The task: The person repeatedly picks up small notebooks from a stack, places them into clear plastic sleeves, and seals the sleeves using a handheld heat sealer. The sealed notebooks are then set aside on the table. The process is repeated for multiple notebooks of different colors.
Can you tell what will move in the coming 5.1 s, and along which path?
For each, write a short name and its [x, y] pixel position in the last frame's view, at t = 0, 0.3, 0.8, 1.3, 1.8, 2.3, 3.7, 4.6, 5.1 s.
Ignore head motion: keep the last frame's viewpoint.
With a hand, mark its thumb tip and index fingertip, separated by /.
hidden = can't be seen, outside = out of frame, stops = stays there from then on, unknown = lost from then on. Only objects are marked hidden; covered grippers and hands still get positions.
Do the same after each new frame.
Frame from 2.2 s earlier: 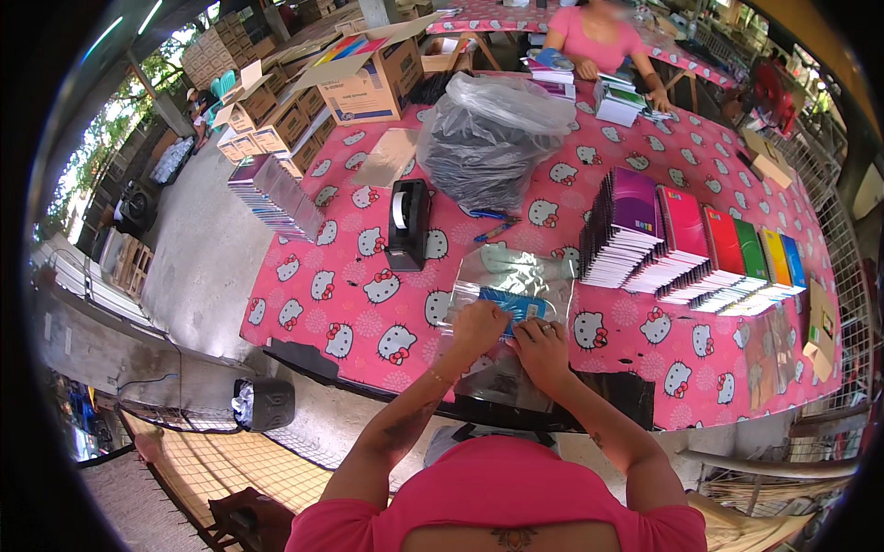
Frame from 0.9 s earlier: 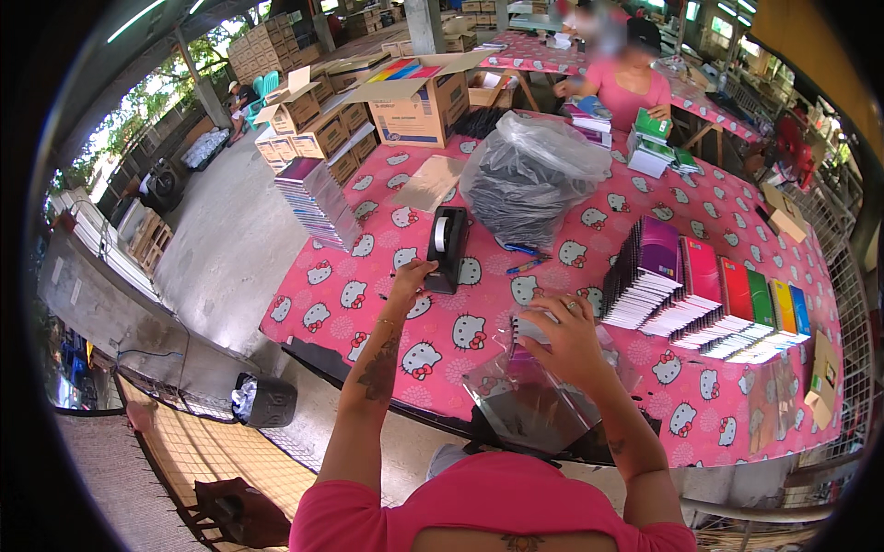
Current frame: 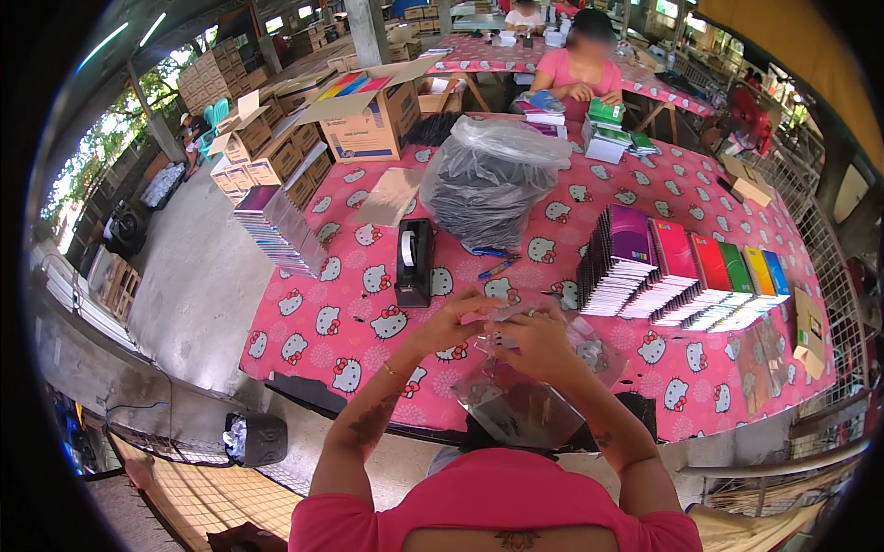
plastic-wrapped notebook pack: [508, 338] [520, 337] [513, 337] [515, 341] [513, 335] [512, 334] [521, 327] [531, 342] [529, 346]
left hand: [489, 329]/[498, 318] [495, 325]/[504, 319] [508, 314]/[504, 284] [505, 346]/[509, 327] [508, 318]/[500, 296] [401, 279]/[402, 281] [527, 336]/[503, 298] [479, 354]/[462, 329] [478, 326]/[465, 296]
right hand: [495, 353]/[498, 327] [538, 356]/[543, 323] [528, 322]/[527, 302] [524, 346]/[521, 325] [522, 324]/[527, 298] [521, 323]/[526, 299] [523, 362]/[511, 358] [534, 366]/[550, 329] [548, 324]/[548, 308]

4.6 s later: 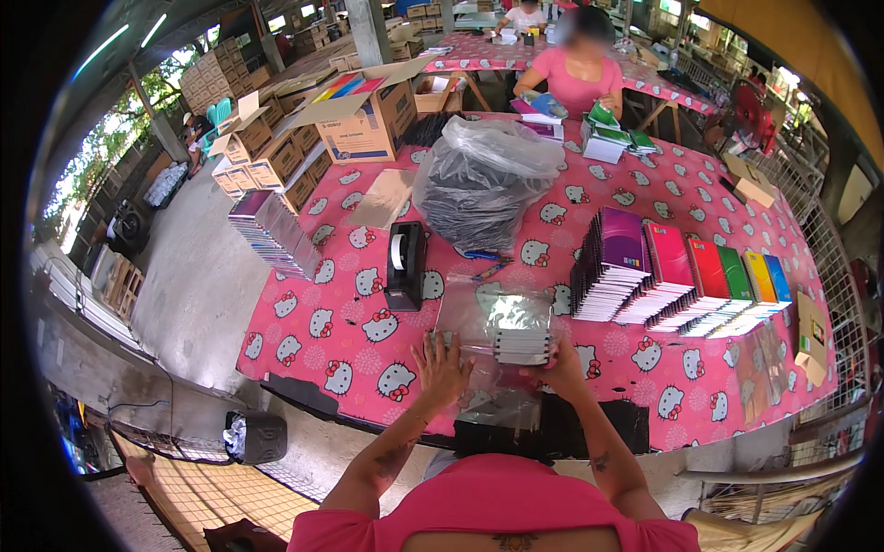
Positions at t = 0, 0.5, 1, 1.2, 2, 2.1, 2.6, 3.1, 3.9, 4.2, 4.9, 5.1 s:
plastic-wrapped notebook pack: [522, 348] [519, 353] [509, 361] [513, 362] [523, 348] [523, 348] [521, 345] [522, 352] [517, 344] [516, 343] [514, 348] [512, 338]
left hand: [470, 358]/[454, 333] [467, 332]/[455, 300] [394, 294]/[395, 296] [392, 303]/[388, 301] [504, 331]/[509, 326] [510, 332]/[515, 326] [516, 317]/[514, 287] [508, 352]/[515, 329] [437, 294]/[421, 280] [392, 287]/[393, 285] [517, 323]/[513, 315] [493, 320]/[498, 316]
right hand: [524, 372]/[542, 335] [537, 331]/[539, 315] [492, 351]/[503, 336] [493, 352]/[505, 333] [561, 326]/[566, 295] [549, 359]/[558, 324] [529, 355]/[527, 327] [528, 360]/[522, 323] [523, 339]/[529, 319] [525, 338]/[532, 320] [525, 337]/[535, 313] [526, 343]/[542, 312]

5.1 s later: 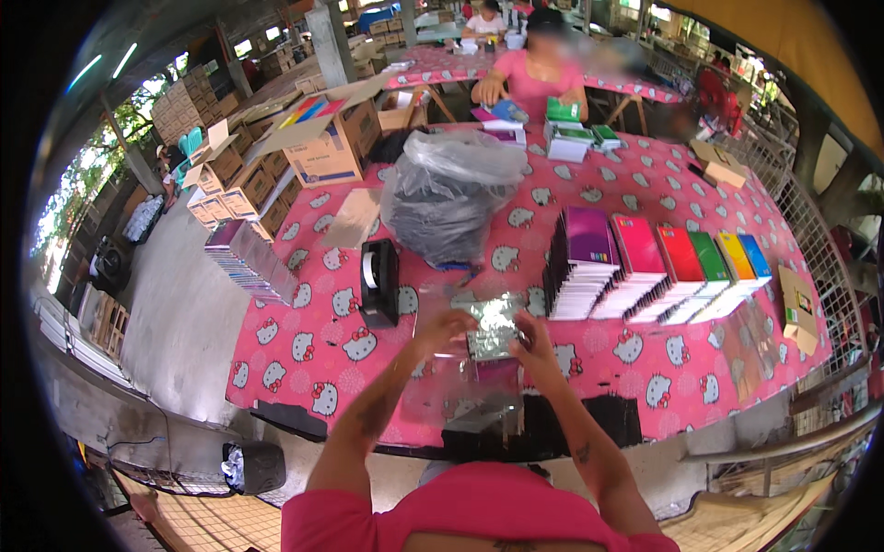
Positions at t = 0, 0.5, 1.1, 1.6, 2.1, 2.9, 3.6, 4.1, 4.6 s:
plastic-wrapped notebook pack: [493, 345] [273, 239] [223, 221] stops
bundle of assorted spiral notebooks: hidden hidden hidden hidden [706, 368] [660, 382] [660, 382] [649, 385] [681, 382]
left hand: [472, 328]/[478, 324] [276, 263]/[258, 254] [238, 241]/[231, 244] [724, 325]/[732, 298] [719, 317]/[732, 305] [644, 280]/[652, 255] [693, 290]/[695, 271] [631, 402]/[644, 384] [646, 358]/[665, 341]
right hand: [507, 349]/[520, 316] [502, 349]/[512, 311] [595, 382]/[600, 391] [752, 303]/[768, 274] [714, 367]/[717, 360] [689, 311]/[688, 291] [714, 296]/[717, 274] [681, 360]/[684, 346] [697, 367]/[702, 357]

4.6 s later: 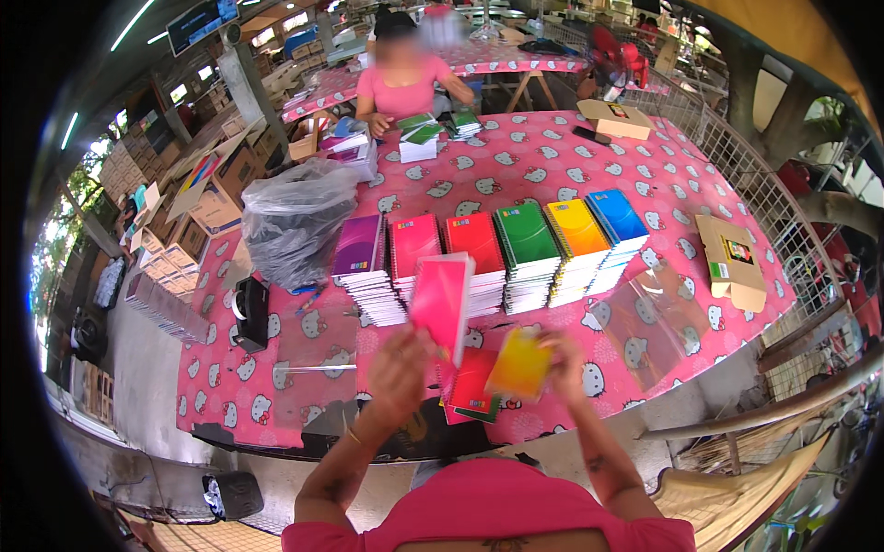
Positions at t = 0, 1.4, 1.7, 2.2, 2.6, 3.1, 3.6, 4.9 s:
bundle of assorted spiral notebooks: [474, 385] [472, 384] [388, 393] [306, 390] [314, 397] [315, 399] [315, 389] [315, 363]
left hand: [420, 362]/[432, 343] [459, 385]/[460, 376] [367, 421]/[366, 390] [320, 414]/[304, 374] [330, 421]/[314, 380] [319, 421]/[301, 375] [306, 383]/[297, 371] [304, 423]/[302, 414]
right hand: [547, 357]/[542, 347] [485, 376]/[491, 370] [416, 388]/[406, 383] [320, 416]/[331, 356] [320, 420]/[335, 369] [325, 419]/[329, 379] [337, 396]/[344, 355] [347, 414]/[346, 406]

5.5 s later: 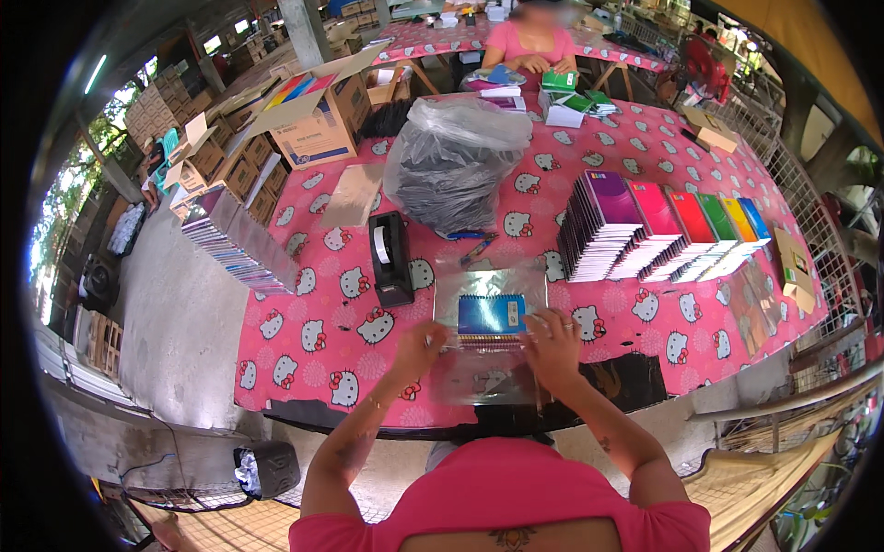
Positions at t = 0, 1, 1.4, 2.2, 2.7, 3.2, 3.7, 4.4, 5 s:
clear plastic wrapping sheet: [490, 333] [498, 309] [500, 305] [493, 308] [491, 312] [491, 311] [490, 309] [495, 320] [489, 318]
left hand: [446, 339]/[446, 335] [487, 269]/[491, 264] [486, 298]/[493, 288] [497, 339]/[494, 320] [385, 280]/[386, 283] [438, 313]/[436, 316] [490, 341]/[478, 330] [395, 286]/[385, 277] [407, 312]/[406, 301]
right hand: [517, 350]/[519, 331] [480, 358]/[478, 332] [482, 360]/[480, 333] [507, 341]/[502, 319] [506, 345]/[504, 328] [503, 346]/[502, 328] [498, 334]/[497, 313] [512, 289]/[507, 274] [482, 331]/[476, 305]

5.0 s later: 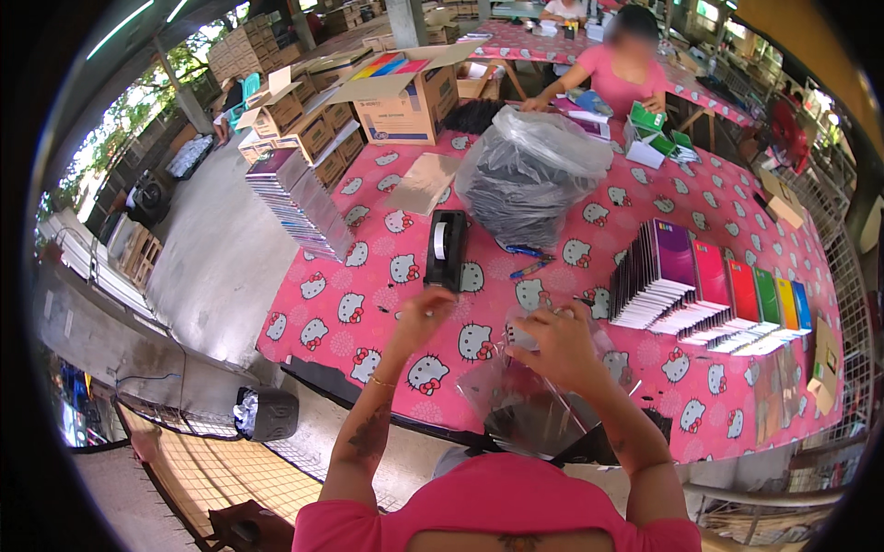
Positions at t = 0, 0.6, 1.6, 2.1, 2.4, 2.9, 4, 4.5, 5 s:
bundle of assorted spiral notebooks: [525, 342] [529, 346] [528, 347] [524, 342] [529, 344] [533, 338] [526, 346] [529, 345] [536, 310]
clear plastic wrapping sheet: [525, 338] [530, 340] [528, 340] [524, 337] [530, 338] [533, 333] [527, 340] [530, 338] [536, 304]
left hand: [448, 311]/[451, 300] [526, 322]/[535, 316] [521, 347]/[524, 328] [530, 332]/[528, 315] [534, 342]/[538, 326] [526, 323]/[521, 304] [522, 322]/[522, 314] [535, 317]/[533, 300] [524, 339]/[500, 305]
right hand: [514, 350]/[516, 324] [543, 369]/[543, 339] [543, 348]/[541, 328] [542, 336]/[542, 319] [540, 344]/[541, 329] [541, 330]/[549, 309] [538, 328]/[545, 309] [546, 330]/[554, 312] [540, 367]/[541, 342]

